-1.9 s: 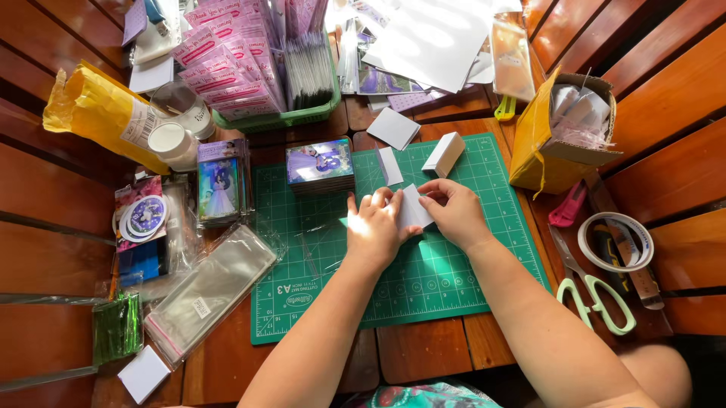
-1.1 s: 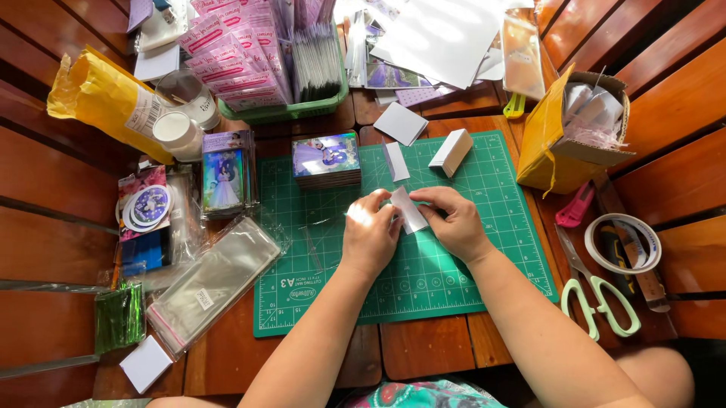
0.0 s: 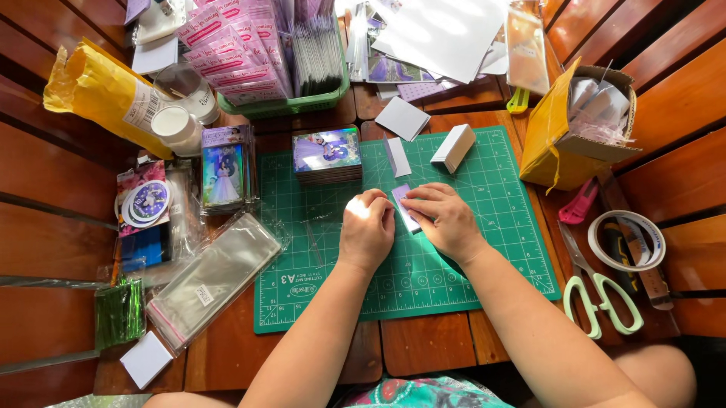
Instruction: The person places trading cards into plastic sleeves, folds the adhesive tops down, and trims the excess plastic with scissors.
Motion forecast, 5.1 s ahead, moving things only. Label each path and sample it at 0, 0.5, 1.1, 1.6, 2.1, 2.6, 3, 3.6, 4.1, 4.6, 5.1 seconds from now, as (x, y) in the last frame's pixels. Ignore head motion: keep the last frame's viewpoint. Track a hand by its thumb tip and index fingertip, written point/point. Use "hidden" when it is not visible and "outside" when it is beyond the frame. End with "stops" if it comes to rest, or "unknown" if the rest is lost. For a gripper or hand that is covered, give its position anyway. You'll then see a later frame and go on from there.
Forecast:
purple folded header label: (406, 209) (405, 208) (404, 206) (408, 208) (411, 208) (414, 211) (414, 213) (406, 203) (389, 284) (402, 288) (398, 291)
clear plastic sleeve: (335, 228) (335, 228) (335, 228) (335, 228) (335, 228) (335, 228) (335, 228) (333, 227) (371, 236) (386, 246) (384, 248)
left hand: (390, 209)/(390, 210) (390, 208)/(390, 210) (410, 222)/(401, 197) (409, 225)/(399, 191) (409, 228)/(417, 204) (418, 223)/(414, 192) (419, 230)/(409, 187) (395, 212)/(397, 199) (375, 188)/(376, 179) (386, 193)/(391, 184) (387, 214)/(387, 186)
right hand: (410, 211)/(403, 203) (409, 211)/(403, 203) (407, 211)/(402, 204) (420, 216)/(405, 205) (431, 243)/(419, 229) (430, 244)/(421, 235) (434, 238)/(431, 228) (404, 214)/(410, 204) (404, 278)/(389, 276) (319, 142)/(320, 119) (319, 147)/(319, 128)

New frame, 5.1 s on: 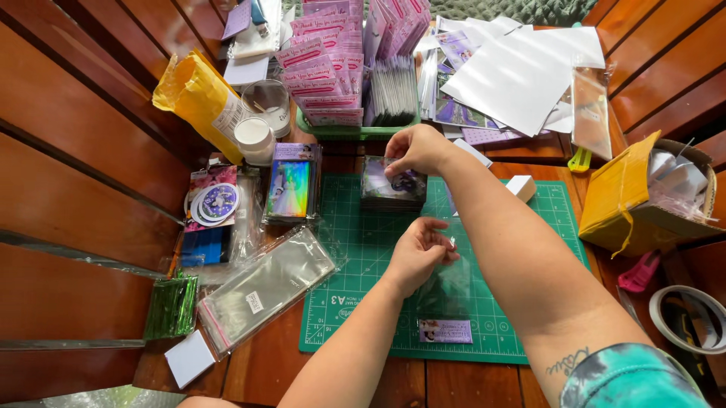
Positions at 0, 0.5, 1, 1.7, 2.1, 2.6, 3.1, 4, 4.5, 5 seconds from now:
purple folded header label: (445, 331) (454, 325) (454, 324) (448, 316) (448, 313) (448, 313) (448, 313) (440, 313) (450, 302) (449, 300)
clear plastic sleeve: (444, 286) (451, 283) (450, 283) (448, 279) (450, 277) (452, 274) (451, 274) (450, 270) (459, 258) (456, 256)
holographic trading card with black back: (394, 179) (390, 180) (390, 180) (402, 172) (468, 160) (470, 191) (469, 193) (451, 261) (458, 248) (455, 246)
left hand: (442, 251)/(445, 223) (452, 244)/(452, 228) (455, 244)/(454, 232) (453, 240)/(460, 231) (451, 235)/(456, 229) (448, 234)/(451, 230) (449, 233)/(451, 230) (450, 232)/(452, 233) (458, 248)/(458, 238) (453, 245)/(455, 236)
right hand: (385, 176)/(386, 158) (384, 201)/(386, 186) (379, 184)/(361, 157) (396, 156)/(378, 147) (495, 144)/(501, 126) (500, 176)/(501, 157) (498, 180)/(499, 160) (457, 243)/(454, 225) (467, 226)/(469, 211) (462, 223)/(463, 209)

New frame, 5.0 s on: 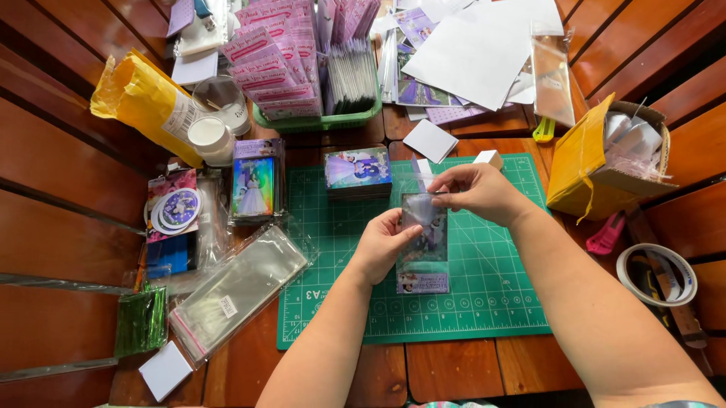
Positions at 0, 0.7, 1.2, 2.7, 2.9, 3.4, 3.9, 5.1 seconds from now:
purple folded header label: (422, 282) (422, 284) (424, 283) (426, 279) (428, 275) (435, 277) (430, 303) (419, 298)
holographic trading card with black back: (423, 228) (423, 235) (423, 235) (422, 235) (420, 231) (423, 232) (424, 245) (423, 251)
left hand: (422, 228)/(423, 218) (424, 225)/(426, 218) (425, 224)/(427, 214) (423, 222)/(424, 211) (417, 217)/(417, 208) (413, 214)/(417, 211) (415, 225)/(407, 196) (436, 235)/(433, 231)
right hand: (428, 204)/(429, 190) (426, 212)/(423, 198) (424, 211)/(422, 198) (433, 215)/(432, 166) (438, 276)/(430, 212) (433, 271)/(428, 222) (458, 220)/(445, 198) (440, 229)/(442, 217)

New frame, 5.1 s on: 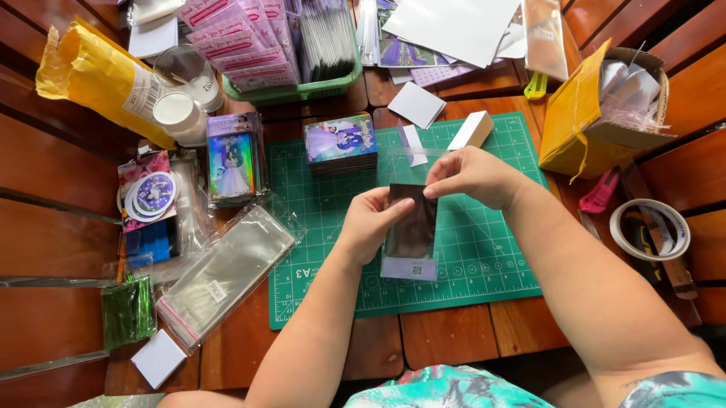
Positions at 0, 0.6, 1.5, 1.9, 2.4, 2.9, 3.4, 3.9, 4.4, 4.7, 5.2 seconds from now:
purple folded header label: (408, 269) (417, 257) (427, 270) (424, 278) stops
clear plastic sleeve: (411, 221) (404, 207) (412, 224) (414, 232) stops
holographic trading card with black back: (411, 221) (404, 207) (412, 224) (414, 233) stops
thin adhesive backing strip: hidden hidden (390, 165) (396, 170) (392, 174) (394, 174) (393, 173) (393, 172) (448, 107) (637, 63) hidden
left hand: (422, 203)/(419, 199) (400, 187)/(398, 181) (395, 194)/(393, 169) (398, 198)/(393, 169) (400, 200)/(395, 171) (404, 201)/(399, 171) (405, 202)/(398, 170) (405, 203)/(398, 169) (400, 204)/(395, 173) stops
right hand: (427, 197)/(429, 185) (413, 250)/(413, 209) (433, 267)/(430, 213) (403, 171)/(395, 161) (395, 175)/(403, 175) (398, 169)/(400, 169) (399, 175)/(402, 174) (394, 170)/(405, 168) (461, 102)/(464, 104) (655, 68)/(649, 70) (689, 58)/(687, 48)

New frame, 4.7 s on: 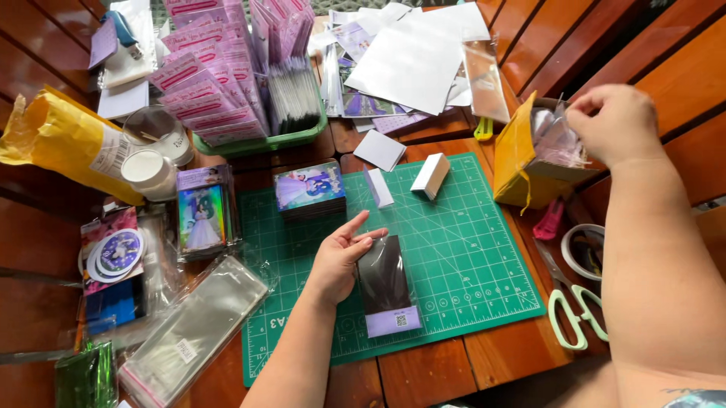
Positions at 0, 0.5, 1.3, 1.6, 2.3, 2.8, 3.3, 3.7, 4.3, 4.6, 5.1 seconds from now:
purple folded header label: (392, 321) (395, 318) (398, 295) (402, 291) (399, 293) (395, 295) (396, 296) (396, 304) (406, 315) (410, 320) (410, 322)
clear plastic sleeve: (385, 275) (386, 274) (387, 250) (385, 247) (386, 249) (384, 249) (385, 253) (390, 264) (397, 275) (399, 277) (401, 283)
holographic trading card with black back: (383, 274) (385, 272) (387, 248) (384, 246) (385, 248) (383, 248) (383, 251) (388, 259) (395, 269) (397, 269) (398, 275)
left hand: (371, 240)/(366, 213) (369, 239)/(365, 213) (364, 227)/(366, 215) (373, 235)/(373, 227) (369, 232)/(372, 227) (366, 234)/(369, 228) (368, 235)/(371, 228) (377, 238)/(379, 232) (370, 237)/(373, 229) (369, 240)/(373, 228) (365, 241)/(371, 237)
right hand: (574, 114)/(570, 115) (597, 106)/(594, 98) (399, 286)/(397, 270) (392, 286)/(395, 267) (386, 287)/(394, 268) (401, 281)/(403, 267) (416, 246)/(411, 237) (390, 223)/(387, 214) (395, 232)/(394, 225) (406, 229)/(402, 220) (414, 232)/(406, 224)

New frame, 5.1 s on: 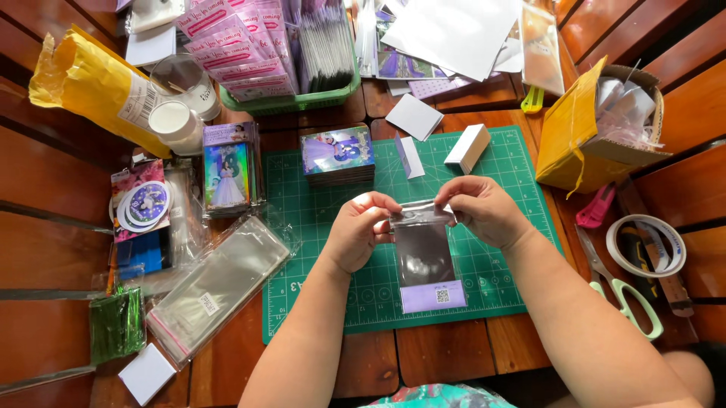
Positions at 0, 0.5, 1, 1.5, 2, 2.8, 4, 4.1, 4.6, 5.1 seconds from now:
purple folded header label: (432, 296) (433, 296) (438, 293) (432, 294) (433, 294) (432, 291) (432, 283) (434, 281) (442, 272) (421, 270)
clear plastic sleeve: (425, 256) (426, 256) (430, 254) (427, 254) (427, 254) (427, 252) (426, 243) (428, 242) (433, 233) (416, 232)
holographic trading card with black back: (423, 247) (425, 246) (428, 244) (426, 244) (426, 244) (426, 243) (425, 234) (426, 232) (430, 224) (413, 223)
left hand: (391, 210)/(398, 206) (406, 212)/(401, 209) (403, 221)/(412, 208) (405, 223)/(413, 205) (406, 221)/(412, 206) (404, 225)/(413, 206) (414, 225)/(410, 197) (416, 226)/(411, 195) (412, 223)/(410, 189) (420, 217)/(404, 190)
right hand: (445, 204)/(438, 195) (445, 210)/(436, 203) (451, 207)/(440, 202) (448, 209)/(440, 207) (449, 209)/(440, 207) (437, 221)/(439, 210) (443, 214)/(439, 206) (444, 211)/(440, 204) (452, 219)/(447, 169) (434, 215)/(433, 176)

